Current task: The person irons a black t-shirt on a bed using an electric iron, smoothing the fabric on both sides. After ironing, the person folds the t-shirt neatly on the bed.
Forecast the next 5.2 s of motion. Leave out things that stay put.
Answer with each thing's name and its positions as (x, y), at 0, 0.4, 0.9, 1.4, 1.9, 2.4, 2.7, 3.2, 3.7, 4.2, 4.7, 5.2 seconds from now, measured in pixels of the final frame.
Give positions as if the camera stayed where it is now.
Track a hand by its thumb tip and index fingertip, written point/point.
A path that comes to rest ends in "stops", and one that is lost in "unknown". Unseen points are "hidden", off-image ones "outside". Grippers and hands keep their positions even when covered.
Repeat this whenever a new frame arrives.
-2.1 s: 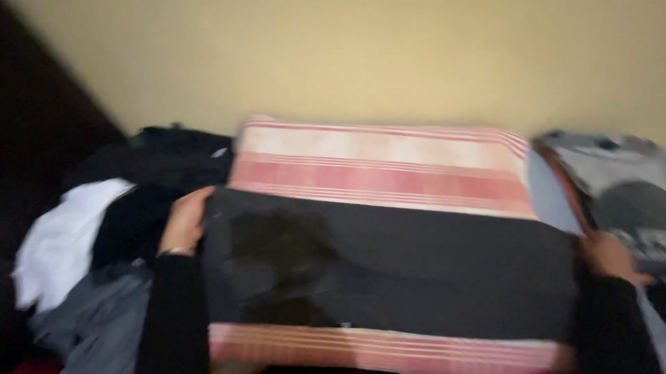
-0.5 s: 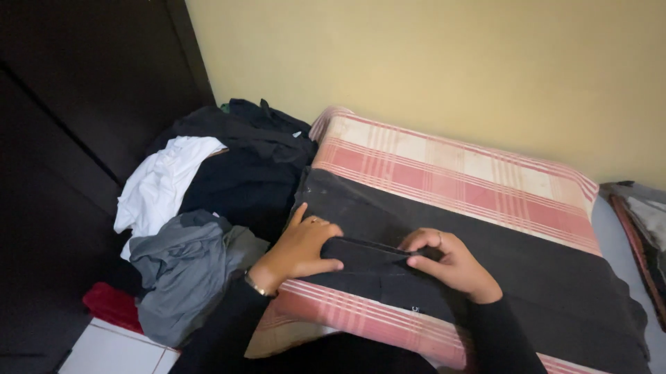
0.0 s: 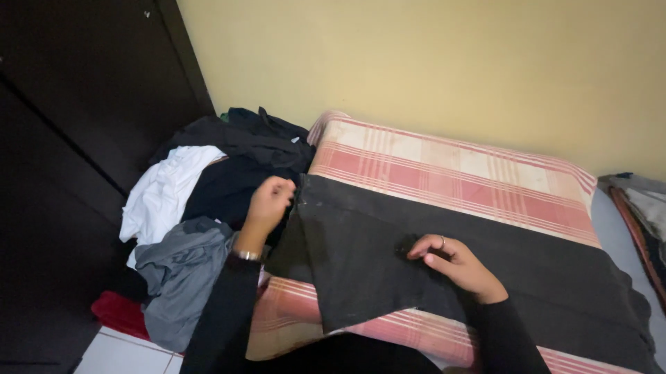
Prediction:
black t-shirt: (442, 265) (445, 256) (435, 251) (437, 253) (435, 255) (433, 259) (430, 259) (439, 261) (437, 257) (433, 258) (444, 256) (446, 258)
left hand: (295, 188)/(293, 193) (305, 166)/(304, 170) (297, 172)/(305, 162) (289, 175)/(299, 166) (305, 174)/(308, 179) (298, 180)/(292, 178) (293, 168)/(294, 180) (295, 177)/(286, 185) (300, 191)/(291, 184) (439, 266)/(441, 256) (449, 259)/(434, 258) (391, 202)/(376, 182)
right hand: (421, 258)/(411, 257) (415, 254)/(408, 254) (415, 249)/(407, 248) (412, 249)/(406, 248) (411, 251)/(404, 250) (406, 256)/(401, 251) (406, 255)/(402, 250) (534, 258)/(533, 254) (630, 305)/(644, 317) (637, 324)/(646, 323) outside (453, 224)/(457, 203)

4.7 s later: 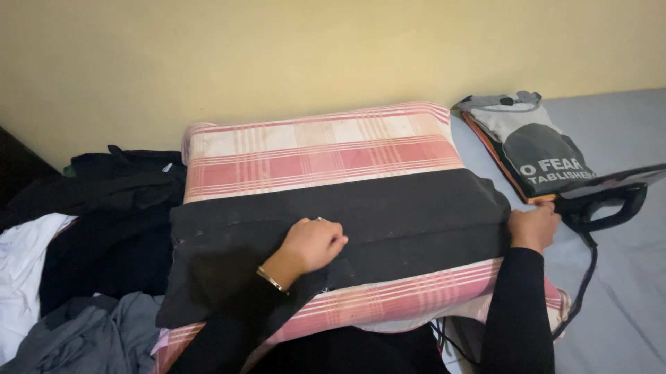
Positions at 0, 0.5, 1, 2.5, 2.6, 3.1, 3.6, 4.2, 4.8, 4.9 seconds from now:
black t-shirt: (349, 233) (345, 236) (352, 236) (320, 244) (318, 246) (336, 242) (342, 240) (347, 241) (353, 237) (353, 237)
left hand: (344, 238)/(333, 242) (274, 206)/(255, 191) (179, 195)/(186, 211) (172, 320)/(140, 301) (170, 321)/(146, 302) (173, 312)/(170, 322) (215, 336)/(227, 300) (214, 284)/(218, 283) (212, 240)/(199, 234) (213, 234)/(195, 221)
right hand: (522, 210)/(535, 203) (341, 203)/(340, 181) (407, 197)/(415, 177) (408, 200)/(417, 180) (408, 200)/(418, 181) (409, 201)/(417, 181) (352, 254)/(342, 237) (322, 257)/(314, 254) (310, 217)/(310, 200) (308, 220)/(309, 201)

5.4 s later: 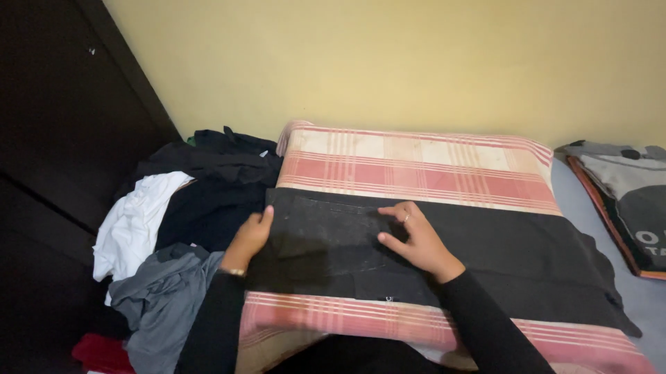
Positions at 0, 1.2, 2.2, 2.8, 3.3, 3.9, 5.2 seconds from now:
black t-shirt: (421, 255) (414, 250) (417, 250) (405, 255) (402, 260) (408, 249) (379, 244)
left hand: (274, 211)/(263, 219) (416, 235)/(404, 208) (522, 268)/(511, 269) (544, 274)/(538, 253) (537, 275)/(533, 254) (445, 202)/(474, 224) (388, 231)/(386, 218)
right hand: (379, 238)/(380, 209) (532, 232)/(542, 219) (612, 299)/(612, 291) (599, 267)/(610, 280) (601, 265)/(603, 273) (558, 185)/(545, 181) (385, 175)/(383, 171)

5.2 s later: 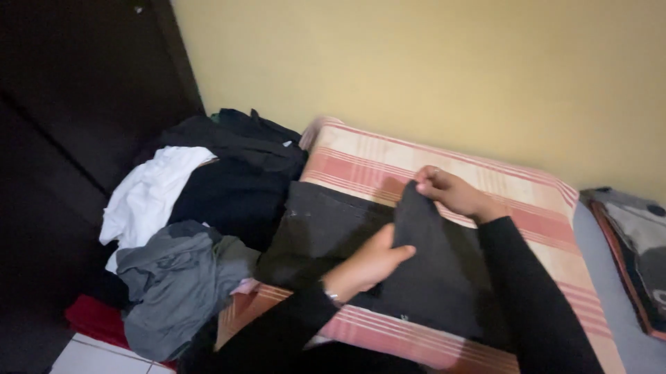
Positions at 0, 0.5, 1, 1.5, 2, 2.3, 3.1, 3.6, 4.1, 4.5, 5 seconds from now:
black t-shirt: (401, 260) (359, 255) (353, 253) (364, 256) (362, 257) (366, 260) (366, 257) (365, 257) (426, 236) (441, 161) (447, 170)
left hand: (416, 249)/(414, 234) (289, 225)/(284, 222) (279, 234)/(275, 236) (328, 208)/(323, 185) (396, 219)/(384, 207) (463, 228)/(452, 221) (473, 228)/(466, 229) (472, 221)/(467, 217) (461, 134)/(460, 130) (439, 20)/(437, 28) (380, 202)/(383, 196)
right hand: (416, 189)/(414, 185) (301, 186)/(305, 183) (291, 181)/(294, 180) (415, 203)/(427, 209) (478, 291)/(484, 313) (465, 347)/(482, 332) (480, 340)/(483, 320) (472, 326)/(487, 341) (570, 254)/(572, 259) (600, 80)/(602, 88) (551, 210)/(543, 215)

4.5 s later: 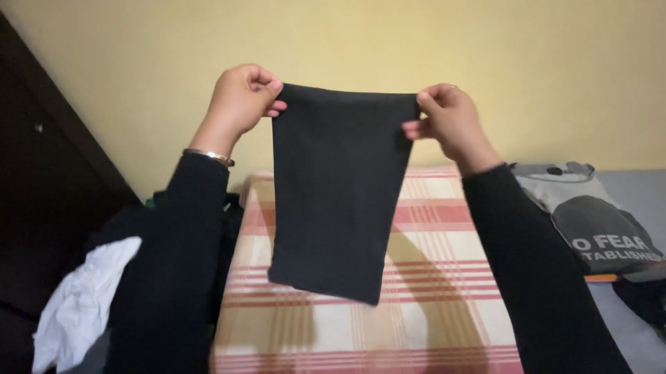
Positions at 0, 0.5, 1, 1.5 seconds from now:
black t-shirt: (335, 187) (343, 194) (349, 260) (347, 263)
left hand: (278, 81)/(279, 87) (288, 240)/(290, 234) (299, 347)/(300, 353) (365, 318)/(354, 283)
right hand: (419, 93)/(423, 99) (432, 202)/(429, 208) (424, 320)/(417, 313) (365, 310)/(371, 277)

